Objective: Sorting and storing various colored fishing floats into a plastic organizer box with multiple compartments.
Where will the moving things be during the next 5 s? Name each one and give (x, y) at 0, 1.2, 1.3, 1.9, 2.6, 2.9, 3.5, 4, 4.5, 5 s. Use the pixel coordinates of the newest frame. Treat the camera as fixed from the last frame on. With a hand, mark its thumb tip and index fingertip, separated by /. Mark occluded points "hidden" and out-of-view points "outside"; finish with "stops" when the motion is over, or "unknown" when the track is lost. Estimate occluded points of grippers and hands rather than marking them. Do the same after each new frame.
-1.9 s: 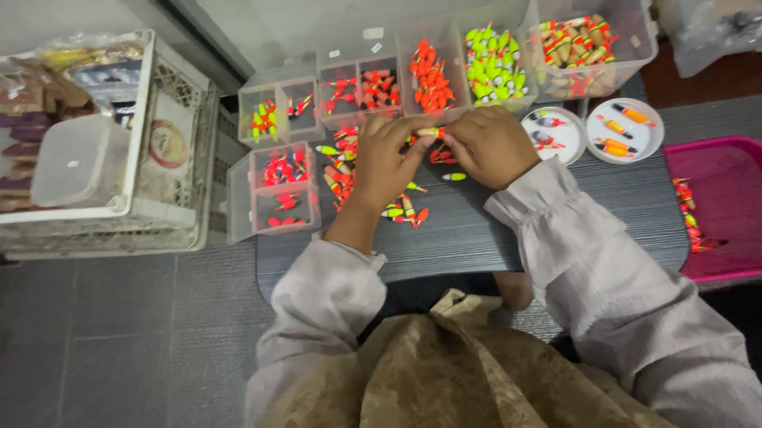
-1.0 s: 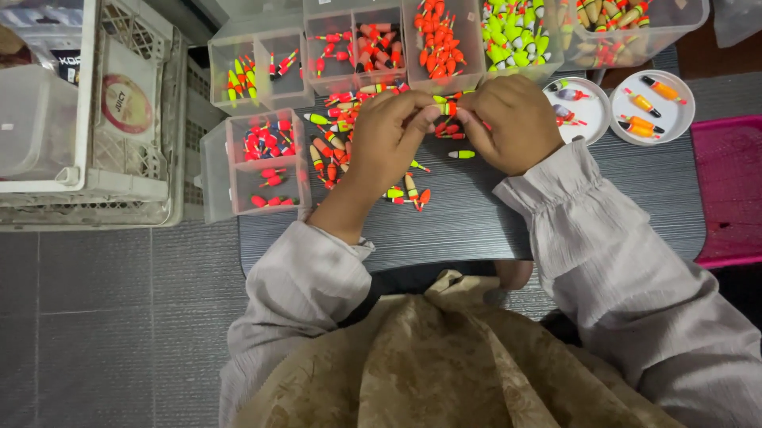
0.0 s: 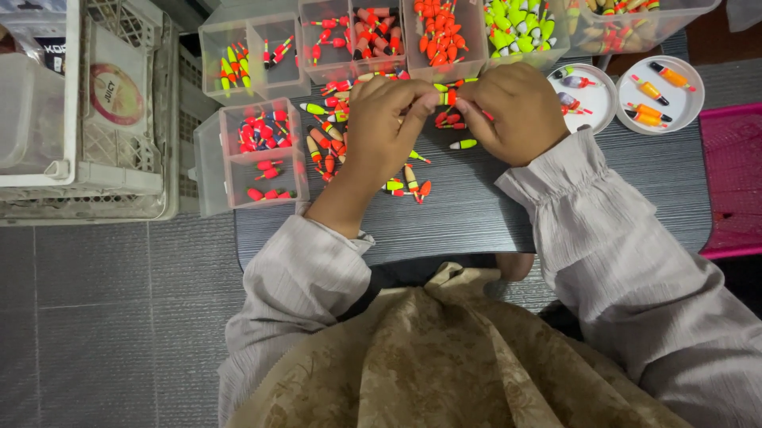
left hand: (435, 98)/(437, 100) (443, 104)/(446, 79) (438, 99)/(442, 98) (431, 91)/(435, 67) (444, 111)/(444, 111) (436, 108)/(436, 116) (439, 107)/(441, 113) (437, 107)/(440, 111) stops
right hand: (458, 103)/(460, 99) (457, 103)/(459, 98) (455, 105)/(455, 101) (570, 17)/(580, 31) (459, 110)/(467, 99) (449, 112)/(450, 105) (455, 108)/(455, 97) (449, 118)/(450, 90) (455, 108)/(450, 104) (452, 111)/(450, 93)

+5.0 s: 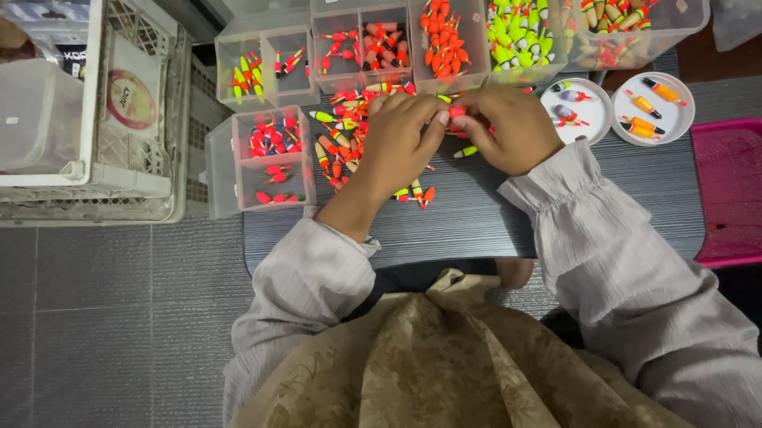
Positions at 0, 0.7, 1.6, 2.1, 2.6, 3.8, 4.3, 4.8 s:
left hand: (445, 115)/(448, 115) (447, 117)/(448, 115) (439, 110)/(443, 89) (450, 123)/(440, 115) (450, 117)/(449, 98) stops
right hand: (457, 120)/(455, 103) (458, 116)/(455, 109) (472, 133)/(483, 117) (455, 129)/(457, 109) (461, 115)/(459, 107) stops

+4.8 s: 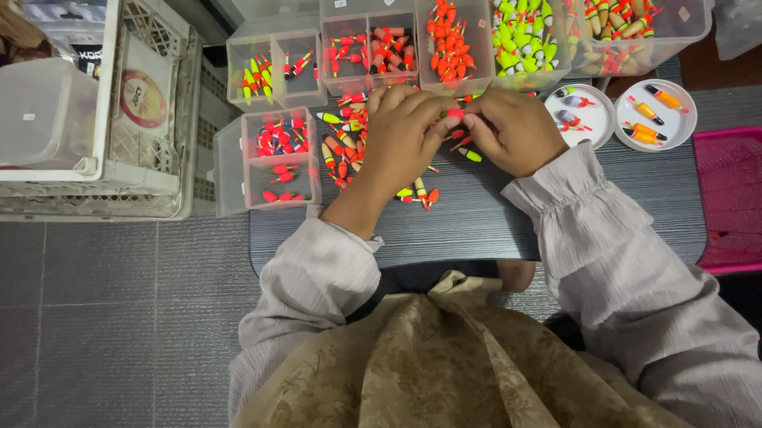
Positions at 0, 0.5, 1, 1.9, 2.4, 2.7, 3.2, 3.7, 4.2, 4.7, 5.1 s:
left hand: (456, 121)/(458, 102) (456, 125)/(458, 101) (329, 147)/(341, 124) (443, 118)/(444, 116) (446, 121)/(447, 117) (445, 120)/(448, 117) (446, 119)/(449, 119) (447, 118)/(449, 117) (451, 117)/(450, 118) (447, 116)/(447, 116) (450, 122)/(449, 125)
right hand: (467, 119)/(463, 113) (466, 118)/(462, 112) (457, 146)/(458, 127) (458, 117)/(464, 106) (454, 123)/(454, 99) (456, 119)/(456, 105) (456, 121)/(458, 111) (455, 127)/(459, 100) (460, 118)/(460, 111) (458, 121)/(462, 100) (461, 117)/(464, 119)

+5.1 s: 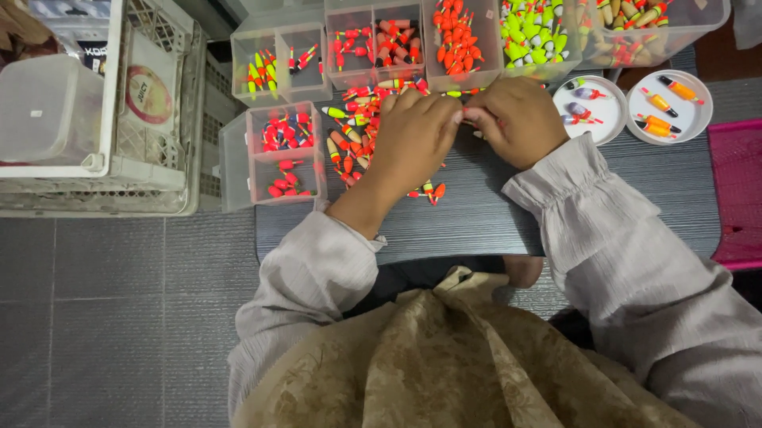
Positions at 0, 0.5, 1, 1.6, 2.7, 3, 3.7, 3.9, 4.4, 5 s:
red and dark blue float: hidden (476, 108) (467, 109) (458, 106) (457, 106) (457, 107) (455, 106) (456, 105) (458, 106) (450, 110)
left hand: (456, 116)/(455, 119) (365, 73)/(345, 39) (450, 116)/(448, 91) (448, 110)/(439, 120) (454, 113)/(459, 96) (456, 114)/(461, 98) (464, 115)/(461, 94) (452, 111)/(458, 99) (457, 108)/(462, 91) (447, 118)/(448, 106)
right hand: (467, 111)/(470, 113) (467, 117)/(475, 95) (469, 114)/(468, 102) (468, 102)/(470, 100) (471, 110)/(470, 105) (471, 111)/(468, 104) (468, 114)/(470, 111) (469, 114)/(468, 107) (472, 113)/(469, 111) (464, 115)/(462, 114)

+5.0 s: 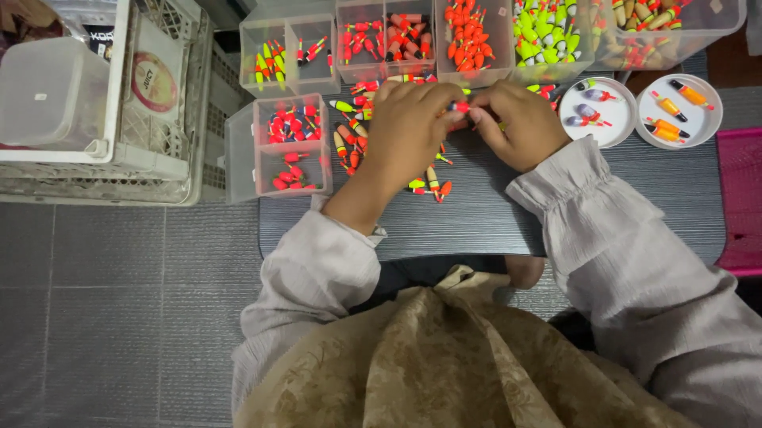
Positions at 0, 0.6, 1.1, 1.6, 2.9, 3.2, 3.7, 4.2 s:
neon yellow float: (441, 157) (434, 141) (454, 114) (455, 114) stops
left hand: (458, 115)/(459, 103) (431, 122)/(424, 105) (457, 119)/(451, 115) (455, 119)/(451, 109) (460, 121)/(455, 105) (456, 117)/(458, 102) (454, 111)/(456, 104) (468, 120)/(463, 102)
right hand: (474, 113)/(472, 111) (446, 147)/(451, 142) (468, 118)/(467, 115) (472, 117)/(470, 116) stops

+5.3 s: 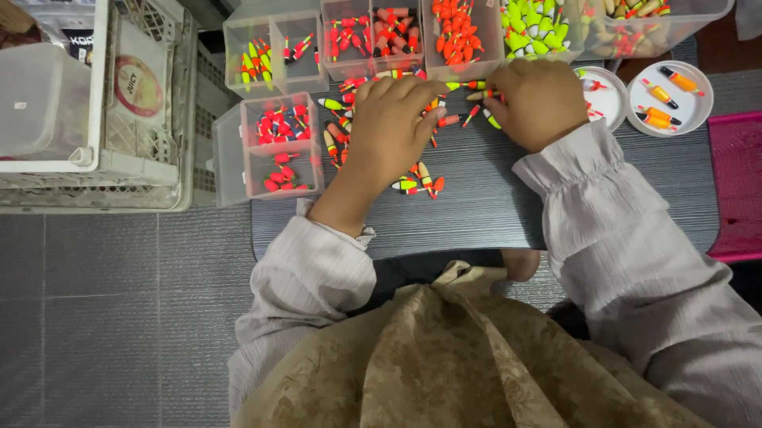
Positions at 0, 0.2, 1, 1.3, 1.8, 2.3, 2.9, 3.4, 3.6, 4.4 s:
slim tan float with orange tip: hidden (465, 97) (450, 103) (449, 103) (450, 103) (449, 103) (452, 102) (451, 106) (464, 85) hidden
left hand: (438, 109)/(445, 92) (442, 110)/(444, 92) (443, 102)/(437, 111) (448, 104)/(444, 106) (448, 107)/(446, 101) (442, 101)/(441, 108) (440, 104)/(444, 105) (447, 105)/(447, 111) (448, 107)/(452, 72) (438, 103)/(445, 77)
right hand: (486, 102)/(499, 86) (472, 103)/(476, 86) (468, 106)/(468, 111) (465, 108)/(460, 102) (464, 107)/(461, 104) (462, 108)/(460, 106) (469, 108)/(470, 101) (464, 111)/(465, 110) (481, 91)/(495, 102) (510, 98)/(502, 92)

